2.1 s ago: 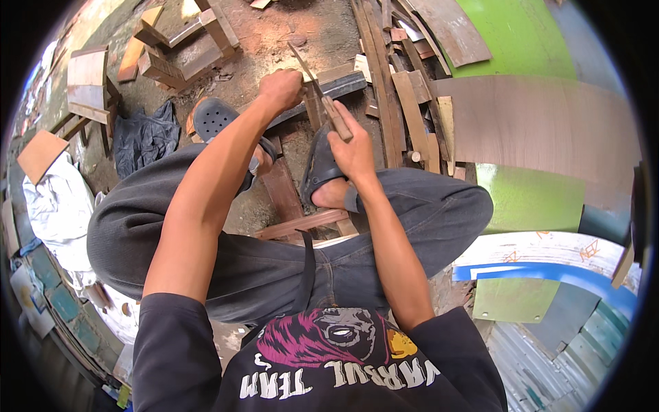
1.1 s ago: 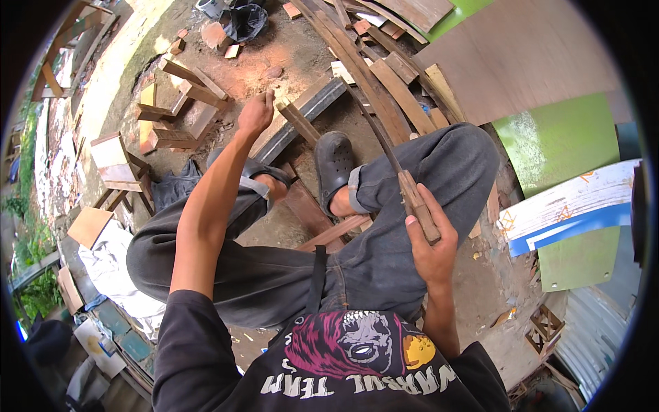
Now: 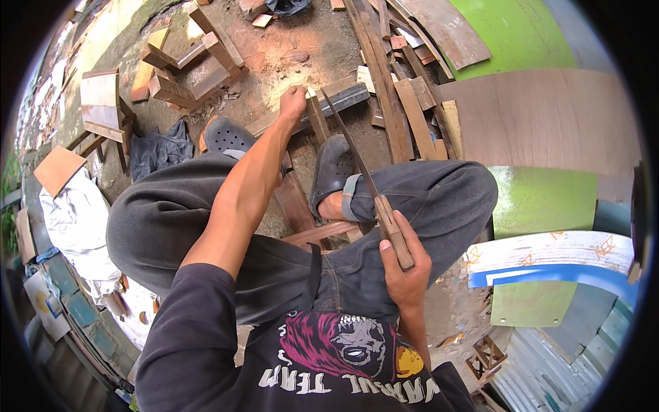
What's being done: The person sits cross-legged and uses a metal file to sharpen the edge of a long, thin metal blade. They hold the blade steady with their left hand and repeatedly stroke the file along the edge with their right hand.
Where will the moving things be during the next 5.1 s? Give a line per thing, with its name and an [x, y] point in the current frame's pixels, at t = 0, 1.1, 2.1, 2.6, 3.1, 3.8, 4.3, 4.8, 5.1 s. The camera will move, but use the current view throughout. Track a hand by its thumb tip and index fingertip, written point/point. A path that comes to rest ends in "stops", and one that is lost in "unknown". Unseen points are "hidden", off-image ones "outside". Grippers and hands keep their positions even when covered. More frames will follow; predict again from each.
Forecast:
hand saw with wooden handle: [368, 177] [356, 185] [354, 183] [338, 150] [329, 122] [355, 166] [356, 161] [349, 152] [332, 101]
left hand: [304, 87]/[307, 91] [308, 103]/[303, 94] [307, 100]/[301, 95] [308, 102]/[304, 98] [310, 100]/[308, 98] [310, 102]/[308, 99] [310, 101]/[308, 98] [311, 100]/[310, 98] [318, 97]/[315, 95]
right hand: [387, 242]/[397, 213] [372, 243]/[380, 217] [371, 237]/[377, 213] [358, 199]/[362, 174] [355, 174]/[357, 148] [371, 209]/[373, 186] [373, 208]/[376, 184] [367, 201]/[372, 176] [345, 146]/[350, 123]

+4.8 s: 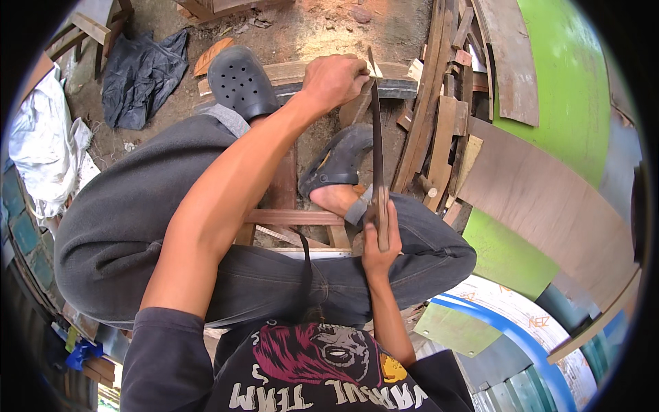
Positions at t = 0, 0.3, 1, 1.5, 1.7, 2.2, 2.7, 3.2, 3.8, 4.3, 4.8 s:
hand saw with wooden handle: [378, 154] [386, 89] [386, 105] [388, 73] [382, 153] [389, 81] [393, 209] [436, 228] [400, 197] [392, 200] [382, 86]
left hand: [368, 78]/[365, 73] [376, 79]/[372, 73] [372, 75]/[368, 68] [378, 74]/[373, 67] [373, 76]/[368, 68] [363, 78]/[367, 67] [361, 92]/[362, 61] [370, 68]/[352, 56] [345, 77]/[338, 65] [346, 79]/[340, 67] [352, 81]/[350, 67]
right hand: [374, 214]/[390, 191] [375, 144]/[391, 122] [377, 168]/[394, 141] [382, 131]/[398, 108] [375, 215]/[392, 190] [378, 132]/[398, 106] [380, 259]/[400, 239] [408, 279]/[430, 261] [387, 258]/[408, 231] [383, 260]/[404, 229] [378, 124]/[389, 102]

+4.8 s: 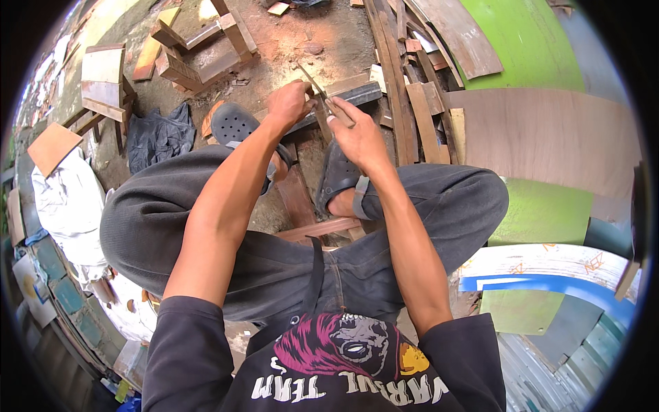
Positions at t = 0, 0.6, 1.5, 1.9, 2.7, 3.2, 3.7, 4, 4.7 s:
hand saw with wooden handle: [322, 94] [312, 77] [335, 141] [321, 91] [314, 83] [320, 92] [352, 165] [315, 91] [343, 147]
left hand: [312, 104]/[307, 95] [314, 102]/[310, 95] [311, 108]/[307, 101] [317, 102]/[312, 95] [308, 101]/[304, 98] [322, 110]/[335, 124] [376, 172]/[382, 194] [326, 109]/[347, 123] [365, 166]/[381, 178]
right hand: [330, 121]/[336, 103] [322, 98]/[328, 88] [353, 187]/[358, 163] [335, 117]/[338, 102] [318, 104]/[324, 87] [331, 120]/[333, 108] [377, 206]/[376, 188] [337, 114]/[335, 103] [371, 175]/[365, 161]

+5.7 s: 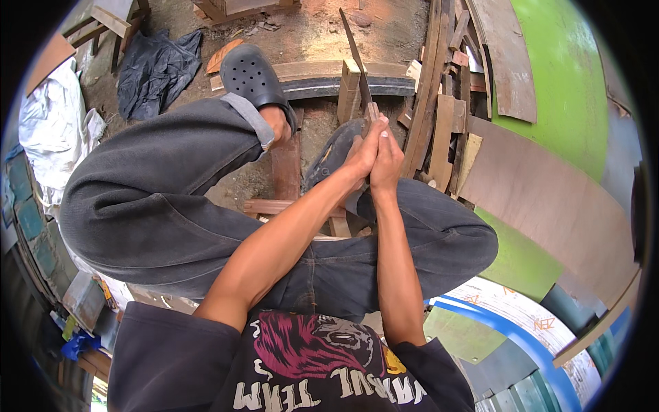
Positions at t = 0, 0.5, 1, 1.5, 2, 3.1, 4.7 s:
hand saw with wooden handle: [366, 91] [368, 85] [380, 170] [377, 111] [367, 70] [461, 271] outside
short glued wooden piece: [348, 91] [348, 91] [348, 91] [348, 91] [348, 91] [346, 94] [550, 180]
left hand: [382, 125]/[386, 143] [377, 113]/[388, 129] [390, 202]/[382, 208] [390, 143]/[391, 161] [375, 81]/[374, 112] [346, 65]/[336, 52] [520, 36]/[494, 50]
right hand: [387, 135]/[383, 123] [383, 126]/[379, 113] [398, 217]/[391, 198] [393, 158]/[387, 147] [376, 95]/[370, 87] [432, 306]/[426, 274] [478, 188]/[455, 134]

